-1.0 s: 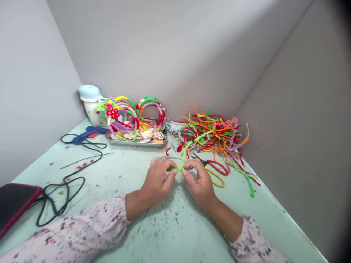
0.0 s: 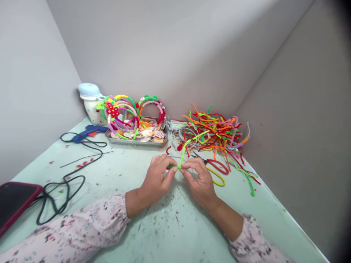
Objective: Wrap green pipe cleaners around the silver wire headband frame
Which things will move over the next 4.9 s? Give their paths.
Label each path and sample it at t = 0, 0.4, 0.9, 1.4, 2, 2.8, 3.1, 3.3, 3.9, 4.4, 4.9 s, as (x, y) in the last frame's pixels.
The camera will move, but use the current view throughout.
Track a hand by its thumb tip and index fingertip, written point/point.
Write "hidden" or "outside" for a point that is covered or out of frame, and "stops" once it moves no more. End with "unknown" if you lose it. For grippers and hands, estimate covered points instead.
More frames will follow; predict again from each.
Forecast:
lime green pipe cleaner: (183, 150) (181, 152) (178, 157) (178, 162) (180, 167) (182, 167) (182, 168) (181, 169) (183, 172) stops
right hand: (183, 169)/(182, 167) (184, 169)/(182, 166) (184, 169)/(182, 166) (184, 170)/(181, 167) (184, 170)/(181, 168) (186, 169)/(182, 171) (186, 168)/(182, 171) (186, 169)/(182, 172) (187, 169)/(184, 176) (188, 168)/(185, 176) (186, 169)/(183, 169)

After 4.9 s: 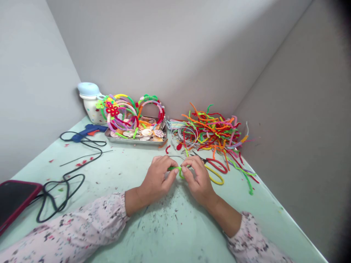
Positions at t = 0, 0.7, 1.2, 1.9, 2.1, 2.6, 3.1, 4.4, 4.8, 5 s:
lime green pipe cleaner: (180, 172) (179, 173) (180, 172) (178, 167) (178, 164) (188, 168) (192, 187) (191, 196) stops
left hand: (177, 170)/(178, 171) (174, 169)/(178, 172) (175, 167)/(178, 170) (167, 157)/(170, 157) (166, 156)/(169, 156) (170, 159)/(172, 162) (174, 165)/(178, 168) stops
right hand: (185, 168)/(182, 168) (185, 167)/(182, 168) (188, 166)/(187, 162) (181, 172)/(179, 167) (182, 176)/(182, 168) (179, 171)/(175, 165) (184, 170)/(181, 168) stops

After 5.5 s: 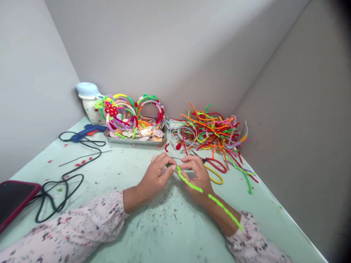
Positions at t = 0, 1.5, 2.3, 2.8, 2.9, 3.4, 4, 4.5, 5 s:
lime green pipe cleaner: (195, 188) (197, 163) (190, 155) (185, 156) stops
left hand: (175, 166)/(177, 169) (176, 166)/(177, 169) (177, 168)/(177, 170) (177, 168)/(177, 170) (177, 168)/(177, 170) (177, 168)/(178, 171) (179, 173)/(177, 171) (177, 172)/(176, 175) (176, 174)/(174, 177)
right hand: (181, 171)/(181, 168) (180, 170)/(181, 170) (182, 168)/(184, 172) (184, 168)/(183, 173) (184, 167)/(183, 172) (184, 168)/(184, 173) (184, 169)/(184, 174) stops

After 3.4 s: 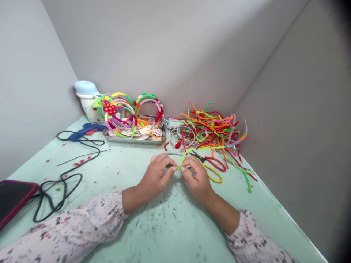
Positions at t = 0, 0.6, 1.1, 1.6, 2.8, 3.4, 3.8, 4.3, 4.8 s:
lime green pipe cleaner: (184, 156) (184, 155) (183, 156) (183, 156) (179, 153) (179, 154) (178, 157) (175, 166) (179, 160)
right hand: (183, 167)/(183, 172) (183, 168)/(183, 173) (182, 168)/(182, 172) (181, 170)/(181, 174) (182, 170)/(181, 167) (180, 169)/(176, 166) stops

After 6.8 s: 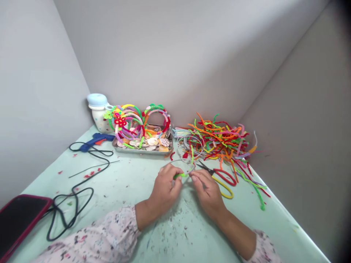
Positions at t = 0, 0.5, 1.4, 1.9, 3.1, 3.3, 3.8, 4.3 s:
lime green pipe cleaner: (185, 175) (188, 162) (183, 176) (184, 178) (184, 178) (191, 178) (198, 189) (199, 194)
left hand: (180, 177)/(184, 177) (184, 179)/(186, 177) (180, 177)/(183, 178) (179, 176)/(181, 179) (177, 173)/(180, 177) (175, 171)/(178, 174) (181, 177)/(184, 180) (180, 178)/(184, 177)
right hand: (194, 178)/(189, 175) (192, 175)/(189, 175) (185, 181)/(183, 176) (184, 183)/(183, 180) (191, 187)/(189, 182) (181, 198)/(178, 197) (190, 182)/(187, 181) (189, 184)/(185, 182)

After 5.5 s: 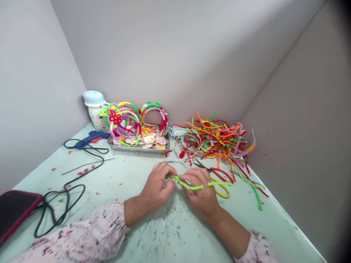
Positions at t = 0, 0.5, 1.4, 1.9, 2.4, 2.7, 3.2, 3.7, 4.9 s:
lime green pipe cleaner: (194, 188) (192, 174) (188, 165) (186, 165) (182, 164) stops
left hand: (173, 178)/(176, 179) (174, 179)/(176, 180) (174, 181)/(176, 182) (174, 181)/(176, 182) (176, 183)/(177, 183) stops
right hand: (182, 181)/(180, 178) (184, 179)/(182, 180) (183, 180)/(182, 183) (183, 179)/(182, 183) (184, 179)/(183, 185) (183, 179)/(183, 186) (183, 180)/(182, 184) (183, 181)/(182, 185) (183, 181)/(184, 179)

